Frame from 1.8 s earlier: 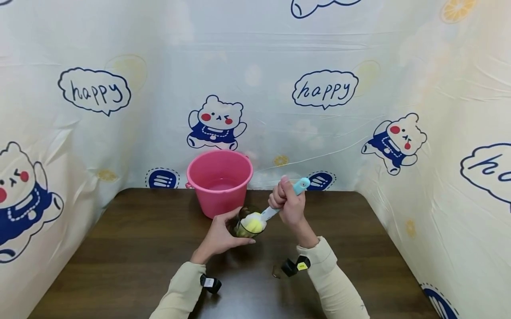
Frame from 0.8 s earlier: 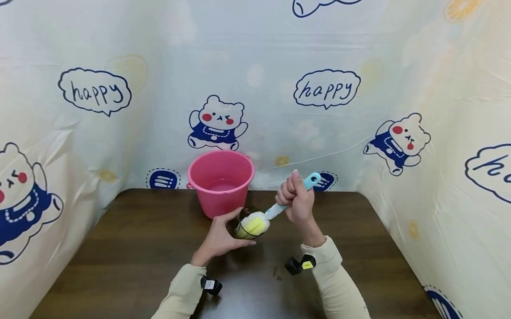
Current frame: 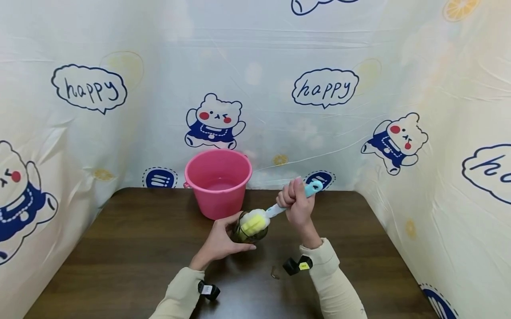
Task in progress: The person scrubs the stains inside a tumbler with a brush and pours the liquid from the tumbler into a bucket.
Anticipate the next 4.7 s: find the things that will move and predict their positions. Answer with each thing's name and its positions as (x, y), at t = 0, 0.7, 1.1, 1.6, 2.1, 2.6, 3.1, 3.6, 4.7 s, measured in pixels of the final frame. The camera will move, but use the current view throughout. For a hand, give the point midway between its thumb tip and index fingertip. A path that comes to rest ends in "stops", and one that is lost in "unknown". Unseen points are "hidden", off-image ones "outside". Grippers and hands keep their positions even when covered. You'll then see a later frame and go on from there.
right hand: (290, 190) (285, 194) (280, 193) (285, 194) (283, 192) (283, 185) (278, 188) (281, 182) (291, 180)

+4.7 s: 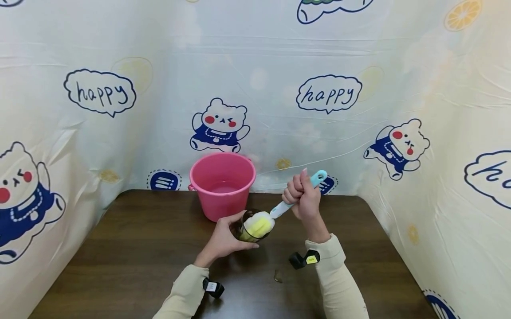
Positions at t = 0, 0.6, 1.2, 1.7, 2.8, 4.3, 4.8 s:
sponge brush with light blue handle: (286, 204) (283, 207) (284, 207) (281, 205) (273, 209) stops
right hand: (296, 183) (288, 187) (288, 191) (285, 185) (275, 196) (283, 195) (286, 193)

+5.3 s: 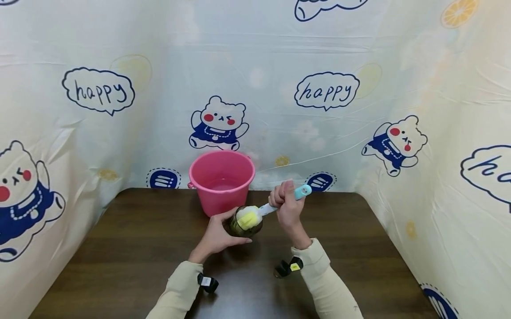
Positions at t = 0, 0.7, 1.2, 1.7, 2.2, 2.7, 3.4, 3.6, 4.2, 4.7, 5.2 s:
right hand: (280, 192) (282, 188) (282, 191) (279, 190) (278, 192) (276, 197) (284, 192) (285, 191) (287, 188) (293, 182) (287, 188)

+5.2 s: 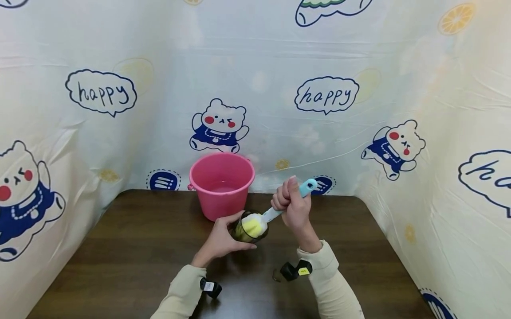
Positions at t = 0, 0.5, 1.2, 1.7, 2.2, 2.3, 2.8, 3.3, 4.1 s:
right hand: (287, 190) (285, 192) (287, 192) (296, 184) (288, 190) (288, 190) (280, 187) (285, 189) (285, 195)

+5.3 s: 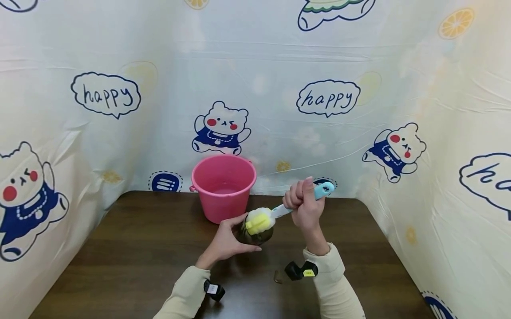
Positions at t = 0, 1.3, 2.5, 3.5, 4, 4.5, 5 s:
sponge brush with light blue handle: (289, 206) (283, 206) (277, 205) (280, 208) (279, 212) (282, 214) (283, 214)
right hand: (299, 191) (288, 185) (274, 184) (282, 192) (282, 201) (283, 202) (287, 200)

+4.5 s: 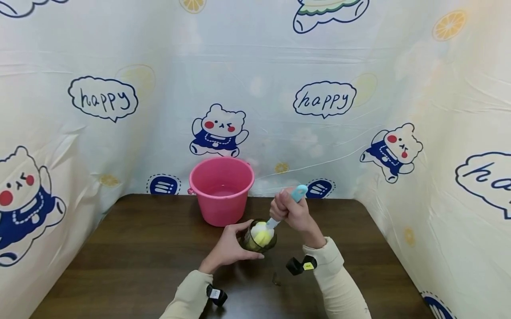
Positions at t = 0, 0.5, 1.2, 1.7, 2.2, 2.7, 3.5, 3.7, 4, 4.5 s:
dark translucent glass tumbler: (258, 238) (254, 238) (249, 236) (246, 235) (245, 234) (246, 235) (252, 241) (252, 241) (250, 238) (246, 237)
left hand: (251, 237) (250, 238) (243, 237) (242, 236) (239, 233) (242, 235) (247, 240) (246, 240) (245, 238) (241, 237)

